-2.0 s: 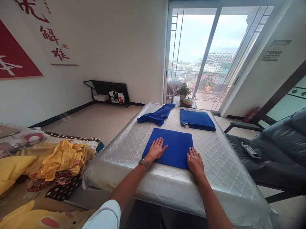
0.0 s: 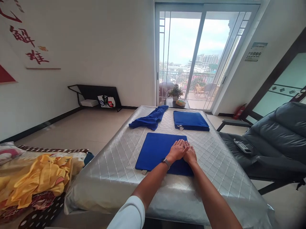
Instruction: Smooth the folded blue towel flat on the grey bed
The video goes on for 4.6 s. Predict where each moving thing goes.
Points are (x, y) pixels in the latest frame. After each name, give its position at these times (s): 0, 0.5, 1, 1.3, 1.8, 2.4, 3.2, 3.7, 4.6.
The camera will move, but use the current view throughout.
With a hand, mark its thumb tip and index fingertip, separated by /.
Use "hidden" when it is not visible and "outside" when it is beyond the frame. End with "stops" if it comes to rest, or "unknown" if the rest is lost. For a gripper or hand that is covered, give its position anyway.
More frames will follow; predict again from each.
left hand: (188, 148)/(184, 142) (176, 145)/(172, 139) (153, 139)/(148, 135) (152, 139)/(148, 135) (154, 139)/(152, 134) (188, 143)/(185, 137) (188, 140)/(186, 136) (172, 141)/(170, 134) (166, 140)/(166, 132)
right hand: (183, 149)/(184, 143) (183, 148)/(185, 142) (183, 147)/(185, 142) (182, 141)/(184, 136) (181, 141)/(184, 137) (182, 143)/(183, 137) (182, 144)/(183, 137) (182, 141)/(183, 136) (182, 141)/(183, 136)

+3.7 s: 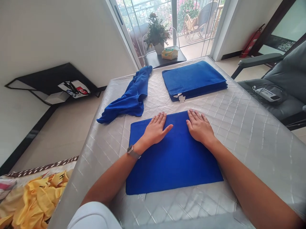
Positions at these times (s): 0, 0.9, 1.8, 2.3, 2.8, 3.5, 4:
left hand: (172, 126)/(166, 114) (162, 128)/(159, 114) (162, 128)/(158, 115) (162, 128)/(158, 115) (144, 125)/(142, 117) (195, 122)/(189, 114) (202, 120)/(192, 112)

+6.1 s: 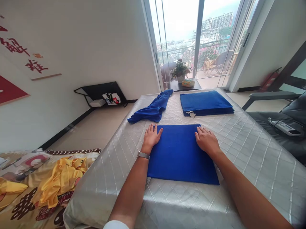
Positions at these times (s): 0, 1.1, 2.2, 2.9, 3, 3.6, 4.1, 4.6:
left hand: (162, 129)/(156, 124) (180, 137)/(174, 129) (199, 149)/(195, 136) (165, 132)/(159, 127) (160, 131)/(155, 126) (193, 142)/(189, 132) (194, 146)/(188, 135) (169, 133)/(160, 129)
right hand: (196, 133)/(197, 127) (194, 136)/(198, 128) (195, 138)/(196, 130) (195, 138)/(197, 130) (195, 137)/(197, 130) (194, 130)/(194, 123) (190, 138)/(186, 131) (192, 134)/(197, 128)

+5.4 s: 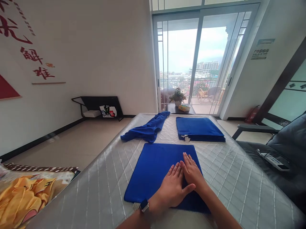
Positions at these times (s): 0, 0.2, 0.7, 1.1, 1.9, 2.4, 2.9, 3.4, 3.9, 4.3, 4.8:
left hand: (192, 186)/(186, 165) (183, 178)/(175, 161) (160, 159)/(149, 152) (162, 153)/(157, 145) (160, 149)/(155, 144) (195, 184)/(191, 167) (199, 192)/(190, 168) (169, 164)/(162, 154) (164, 156)/(156, 147) (195, 187)/(189, 168) (196, 187)/(189, 168)
right hand: (181, 162)/(182, 154) (181, 163)/(182, 154) (181, 162)/(181, 154) (181, 161)/(181, 153) (180, 164)/(181, 155) (191, 163)/(188, 153) (182, 164)/(183, 155) (181, 165)/(183, 156) (183, 165)/(182, 155) (189, 167)/(188, 156) (188, 168)/(188, 157)

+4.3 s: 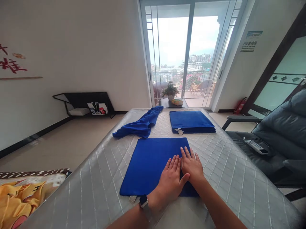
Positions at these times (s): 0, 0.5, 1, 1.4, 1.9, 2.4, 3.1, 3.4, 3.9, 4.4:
left hand: (188, 175)/(182, 159) (189, 175)/(182, 159) (190, 179)/(182, 159) (187, 176)/(178, 158) (187, 176)/(178, 157) (189, 179)/(181, 160) (157, 175)/(148, 162) (144, 179)/(134, 166) (142, 181)/(134, 168) (142, 181)/(135, 168)
right hand: (182, 158)/(181, 148) (182, 158)/(182, 149) (181, 158)/(182, 148) (179, 158)/(180, 148) (179, 159)/(180, 149) (181, 165)/(184, 155) (188, 175)/(188, 163) (190, 177)/(191, 164) (193, 183)/(193, 169) (193, 183)/(193, 169)

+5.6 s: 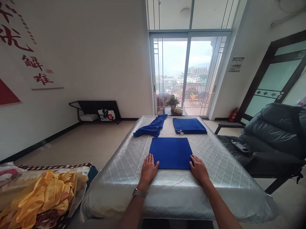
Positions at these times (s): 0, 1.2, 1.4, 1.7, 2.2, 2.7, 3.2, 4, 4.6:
left hand: (158, 162)/(152, 155) (158, 162)/(153, 156) (158, 162)/(154, 156) (158, 161)/(154, 155) (159, 162)/(154, 155) (159, 163)/(153, 155) (159, 163)/(153, 156) (183, 166)/(178, 157) (184, 164)/(179, 156)

